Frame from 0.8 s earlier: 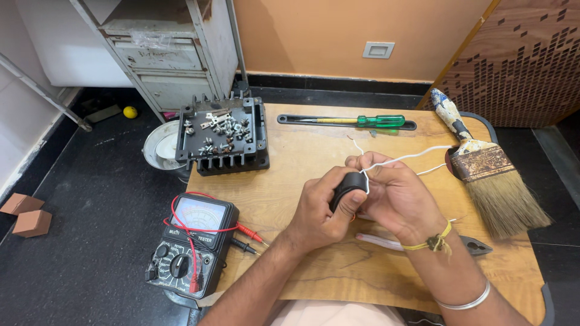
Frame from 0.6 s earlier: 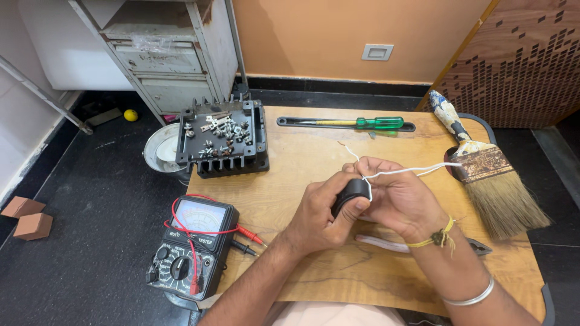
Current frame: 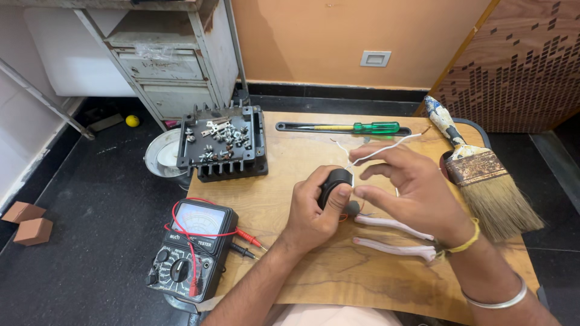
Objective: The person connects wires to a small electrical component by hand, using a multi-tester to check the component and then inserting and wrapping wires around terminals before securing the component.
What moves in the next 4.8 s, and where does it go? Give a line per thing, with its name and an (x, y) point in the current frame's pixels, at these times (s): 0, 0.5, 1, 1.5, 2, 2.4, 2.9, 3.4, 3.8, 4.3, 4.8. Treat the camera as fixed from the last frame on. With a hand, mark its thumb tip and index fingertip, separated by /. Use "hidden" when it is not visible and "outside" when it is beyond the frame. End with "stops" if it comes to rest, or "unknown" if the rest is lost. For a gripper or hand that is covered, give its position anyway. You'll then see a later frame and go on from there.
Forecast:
black ring-shaped electrical component: (336, 184) (330, 179) (331, 177) (342, 189) (337, 186) (335, 184) (340, 186) (339, 182) (341, 183) (342, 187) (348, 195)
white insulated wire: (371, 156) (360, 151) (358, 150) (385, 178) (380, 185) (376, 185) (372, 194) (374, 188) (380, 178) (382, 185) (387, 198)
left hand: (350, 187)/(347, 179) (338, 182)/(345, 178) (332, 179)/(346, 178) (358, 198)/(353, 182) (342, 195)/(318, 180) (338, 187)/(316, 178) (336, 184)/(325, 174) (332, 186)/(333, 171) (344, 192)/(332, 173) (349, 200)/(335, 179) (359, 210)/(342, 189)
right hand: (361, 188)/(356, 152) (355, 190)/(356, 154) (374, 155)/(367, 151) (362, 161)/(354, 151) (366, 176)/(357, 173) (368, 180)/(358, 178) (360, 187)/(352, 185) (365, 173)/(362, 175) (365, 167)/(359, 170) (368, 174)/(369, 183) (372, 180)/(367, 189)

